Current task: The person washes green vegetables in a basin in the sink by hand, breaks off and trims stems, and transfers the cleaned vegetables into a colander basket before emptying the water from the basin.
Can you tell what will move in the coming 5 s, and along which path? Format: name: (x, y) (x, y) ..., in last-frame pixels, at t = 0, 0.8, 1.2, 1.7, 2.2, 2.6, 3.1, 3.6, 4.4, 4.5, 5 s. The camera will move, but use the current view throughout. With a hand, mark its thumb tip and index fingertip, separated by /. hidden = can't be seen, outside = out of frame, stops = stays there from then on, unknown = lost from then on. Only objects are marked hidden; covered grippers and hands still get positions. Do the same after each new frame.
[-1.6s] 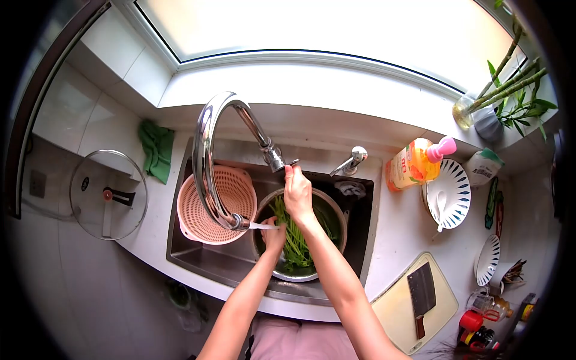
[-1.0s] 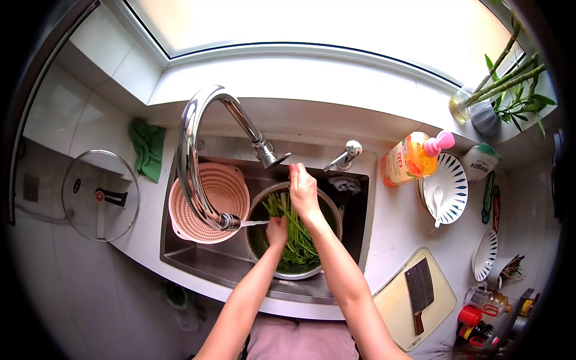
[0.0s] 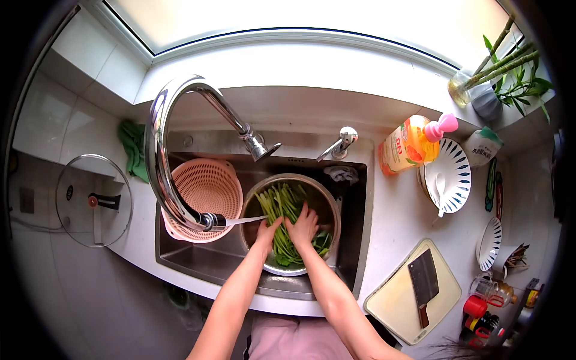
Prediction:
bunch of leafy green stalks: (285, 225) (298, 235) (292, 234) (300, 233) (310, 225) (310, 225) (310, 225) (300, 230) (311, 225) (311, 225) (303, 230)
left hand: (282, 219)/(274, 216) (283, 221)/(278, 216) (276, 216)/(279, 220) (284, 218)/(289, 218) (279, 221)/(281, 221) (268, 223)/(277, 225) (271, 225)/(274, 219) (289, 195)/(284, 192) (268, 205)/(273, 209) (270, 204)/(275, 209) (294, 204)/(287, 205)
right hand: (287, 219)/(306, 203) (289, 224)/(285, 209) (303, 222)/(303, 212) (285, 217)/(303, 198) (269, 217)/(271, 212) (264, 211)/(262, 212) (274, 214)/(271, 213) (309, 205)/(308, 207) (273, 228)/(277, 224) (274, 225)/(278, 221) (317, 215)/(316, 218)

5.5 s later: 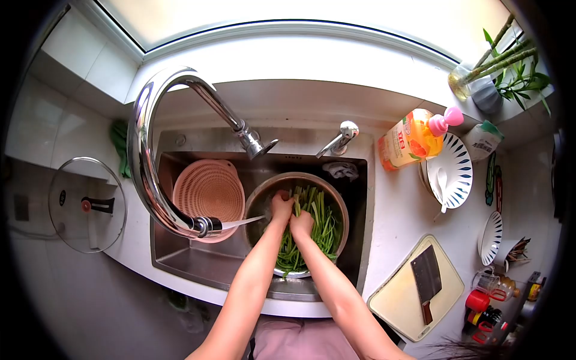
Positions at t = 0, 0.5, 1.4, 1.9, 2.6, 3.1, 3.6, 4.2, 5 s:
bunch of leafy green stalks: (308, 229) (310, 226) (310, 226) (303, 229) (304, 229) (308, 229) (306, 230) (294, 230) (303, 226)
left hand: (290, 197)/(286, 195) (264, 210)/(262, 212) (261, 207)/(265, 212) (297, 204)/(288, 194) (281, 213)/(272, 209) (262, 214)/(268, 213) (250, 215)/(259, 214) (276, 221)/(275, 215) (269, 222)/(266, 217)
right hand: (290, 213)/(294, 214) (270, 225)/(272, 224) (266, 222)/(268, 222) (317, 214)/(318, 211) (283, 221)/(285, 212) (270, 225)/(281, 204) (277, 224)/(286, 208) (286, 207)/(294, 197) (274, 226)/(286, 206)

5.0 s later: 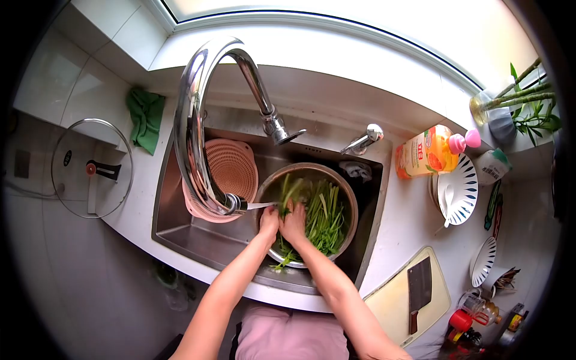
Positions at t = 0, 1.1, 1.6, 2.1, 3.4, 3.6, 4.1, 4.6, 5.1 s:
small stem scrap: hidden hidden (280, 210) hidden (227, 232) stops
left hand: (277, 210)/(274, 205) (286, 207)/(285, 201) (283, 214)/(281, 210) (242, 232)/(239, 225) (295, 209)/(297, 190) (292, 211)/(289, 189) (285, 227)/(282, 212) (277, 209)/(277, 204) (276, 207)/(277, 207)
right hand: (282, 215)/(296, 196) (301, 211)/(306, 207) (309, 183)/(311, 179) (315, 206)/(314, 202) (312, 214)/(313, 198) (314, 218)/(316, 206) (284, 200)/(296, 184) (286, 209)/(292, 194) (288, 209)/(293, 196)

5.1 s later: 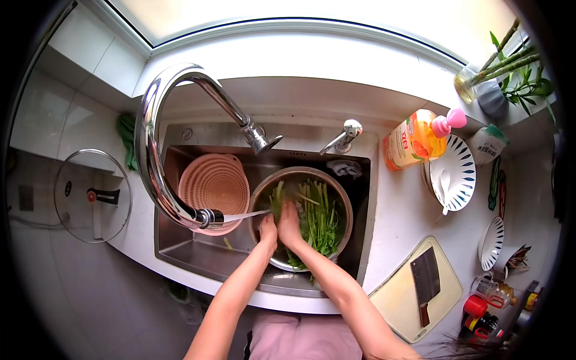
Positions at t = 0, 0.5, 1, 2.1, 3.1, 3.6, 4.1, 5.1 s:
bunch of leafy green stalks: (311, 225) (300, 227) (298, 221) (298, 221) (298, 221) (304, 228) (312, 221) (301, 220)
single pale green stalk: hidden hidden (295, 211) (284, 224) (298, 219) hidden hidden hidden
left hand: (271, 214)/(273, 213) (279, 219)/(269, 211) (285, 227)/(293, 230) (280, 237)/(278, 236) (240, 254)/(240, 244) (278, 210)/(277, 210) (286, 212)/(281, 213) (288, 214)/(279, 198)
right hand: (282, 215)/(286, 202) (304, 206)/(305, 201) (297, 213)/(296, 216) (285, 224)/(283, 226) (304, 222)/(297, 216) (286, 214)/(284, 196) (279, 186)/(280, 185) (313, 206)/(312, 203)

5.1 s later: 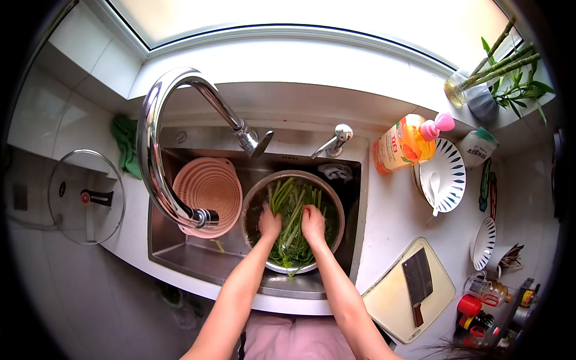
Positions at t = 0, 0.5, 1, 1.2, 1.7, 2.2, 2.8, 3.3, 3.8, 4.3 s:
bundle of green stalks: hidden (271, 215) (247, 213) (234, 217) (174, 203) (207, 204) (214, 213) stops
left hand: (281, 217)/(272, 201) (275, 222)/(278, 215) (256, 222)/(258, 212) (238, 215)/(240, 210) (169, 194)/(171, 190) (215, 207)/(204, 198) (262, 232)/(262, 230) (254, 212)/(249, 203) (276, 207)/(275, 210) (274, 228)/(272, 218)
right hand: (304, 209)/(304, 206) (291, 209)/(278, 212) (266, 224)/(267, 224) (251, 242)/(256, 218) (275, 236)/(272, 231) (272, 236)/(271, 231) (313, 214)/(325, 207) (308, 211)/(322, 206) (293, 209)/(302, 200) (303, 208)/(311, 195)

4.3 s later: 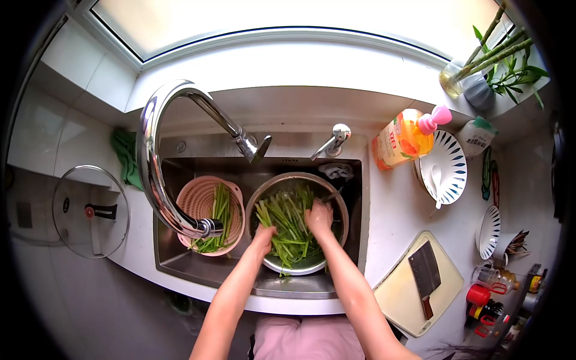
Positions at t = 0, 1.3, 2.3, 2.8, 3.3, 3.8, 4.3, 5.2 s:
left hand: (279, 231)/(276, 221) (286, 214)/(286, 213) (282, 232)/(281, 211) (276, 213)/(278, 211) (281, 222)/(275, 209) (287, 244)/(276, 215) (273, 226)/(268, 217) (267, 211)/(272, 211)
right hand: (307, 209)/(313, 196) (290, 214)/(293, 212) (300, 216)/(305, 198) (302, 211)/(310, 202) (309, 212)/(312, 197) (286, 223)/(285, 205) (301, 226)/(298, 209) (311, 210)/(316, 199)

